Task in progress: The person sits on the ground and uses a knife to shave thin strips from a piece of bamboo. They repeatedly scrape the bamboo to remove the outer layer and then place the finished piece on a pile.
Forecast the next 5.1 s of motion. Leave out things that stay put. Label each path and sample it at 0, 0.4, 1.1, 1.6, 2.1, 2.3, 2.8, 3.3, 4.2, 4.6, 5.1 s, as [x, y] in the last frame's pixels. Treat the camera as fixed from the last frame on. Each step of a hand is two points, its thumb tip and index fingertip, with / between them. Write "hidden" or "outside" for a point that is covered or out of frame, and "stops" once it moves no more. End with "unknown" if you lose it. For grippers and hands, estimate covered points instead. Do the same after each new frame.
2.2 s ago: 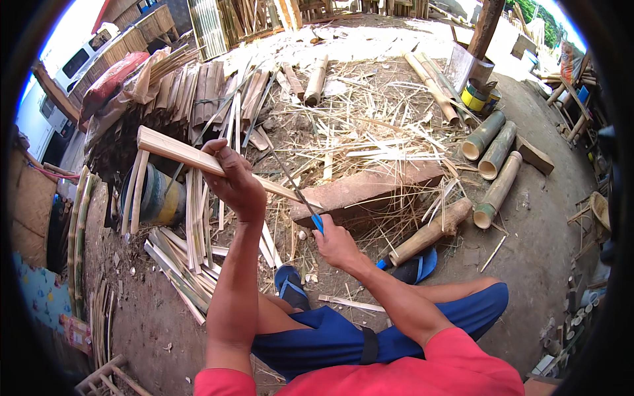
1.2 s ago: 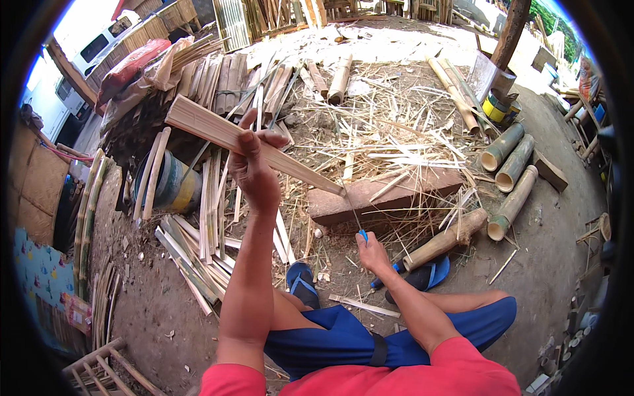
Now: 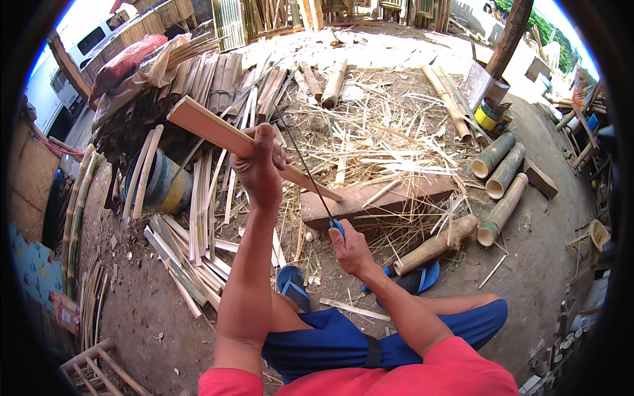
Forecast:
long knife with blue handle: [313, 182] [344, 202] [348, 212] [324, 184] [351, 216] [335, 227] [296, 240] [294, 241] [305, 209] [339, 207] [351, 183]
wide flat bamboo slat: [260, 153] [259, 153] [269, 149] [264, 152] [267, 116] [236, 141] [205, 215] [201, 211] [201, 211] hidden hidden
narrow pale bamboo slat: [271, 245] [271, 245] [271, 245] [271, 245] [271, 245] [271, 245] [271, 245] [271, 245] [209, 161] [169, 184] [282, 248]
left hand: [263, 127]/[271, 136] [236, 135]/[248, 125] [268, 136]/[273, 136] [264, 129]/[264, 131] [291, 152]/[287, 147] [267, 190]/[258, 186] [221, 258]/[214, 254] [266, 254]/[262, 251] [263, 243]/[255, 227] [136, 135]/[133, 121] [188, 119]/[212, 96]
right hand: [336, 231]/[340, 238] [354, 229]/[359, 241] [361, 239]/[366, 250] [342, 232]/[347, 240] [356, 244]/[360, 252] [343, 250]/[350, 258] [315, 263]/[324, 271] [314, 264]/[324, 273] [325, 247]/[330, 257] [353, 254]/[361, 252] [384, 262]/[388, 242]

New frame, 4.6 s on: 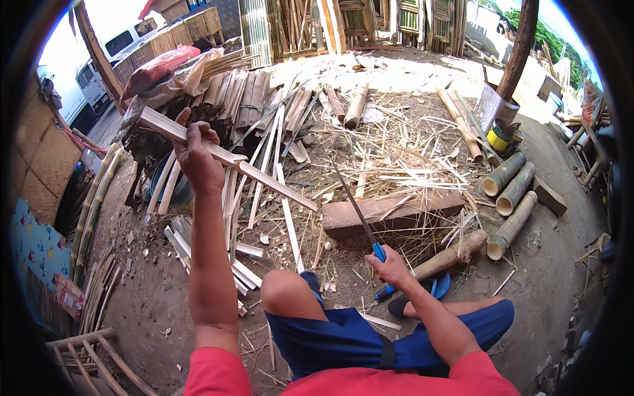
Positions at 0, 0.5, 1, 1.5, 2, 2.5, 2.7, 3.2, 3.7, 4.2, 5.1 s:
long knife with blue handle: [359, 213] [372, 182] [364, 129] [355, 178] [335, 182] [317, 183] [359, 211] [374, 200] [349, 187] [351, 202] [323, 185]
narrow pale bamboo slat: [232, 160] [310, 159] [348, 158] [343, 156] [311, 166] [292, 170] [294, 165] [301, 164] [308, 171] [300, 177] [300, 172]
left hand: [192, 126]/[188, 114] [261, 111]/[277, 98] [338, 101]/[328, 64] [318, 86]/[320, 54] [290, 122]/[290, 112] [261, 128]/[274, 128] [264, 125]/[265, 120] [265, 123]/[260, 116] [266, 133]/[287, 131] [252, 142]/[280, 143] [266, 135]/[271, 127]
right hand: [370, 256]/[377, 256] [399, 251]/[403, 234] [394, 202]/[401, 189] [376, 221]/[383, 214] [360, 235]/[367, 226] [355, 234]/[361, 227] [370, 242]/[376, 236] [396, 243]/[403, 241] [373, 244]/[375, 249] [367, 245]/[370, 253] [352, 238]/[357, 245]

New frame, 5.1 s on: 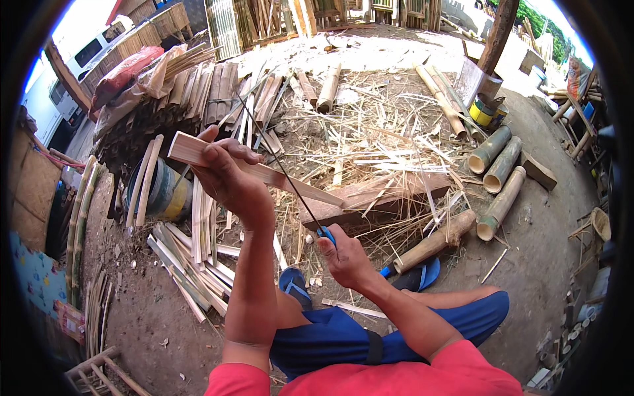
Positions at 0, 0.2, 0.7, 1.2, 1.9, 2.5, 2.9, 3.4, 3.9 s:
long knife with blue handle: [291, 182] [298, 186] [303, 180] [353, 224] [317, 188] [409, 194] [362, 218] [326, 149] [330, 198]
narrow pale bamboo slat: [262, 173] [261, 178] [263, 168] [248, 178] [255, 170] [286, 164] [262, 149] [279, 162] [281, 156]
left hand: [203, 147]/[215, 133] [196, 154]/[209, 139] [217, 156]/[230, 141] [203, 159]/[220, 137] [223, 143]/[228, 143] [253, 147]/[234, 140] [290, 156]/[281, 151] [277, 137]/[278, 134] [283, 136]/[284, 139]
right hand: [327, 237]/[334, 243] [321, 241]/[329, 243] [338, 241]/[345, 248] [364, 256]/[371, 263] [332, 232]/[336, 239] [408, 223]/[404, 238] [364, 250]/[370, 245] [345, 218]/[350, 205] [340, 219]/[346, 210]

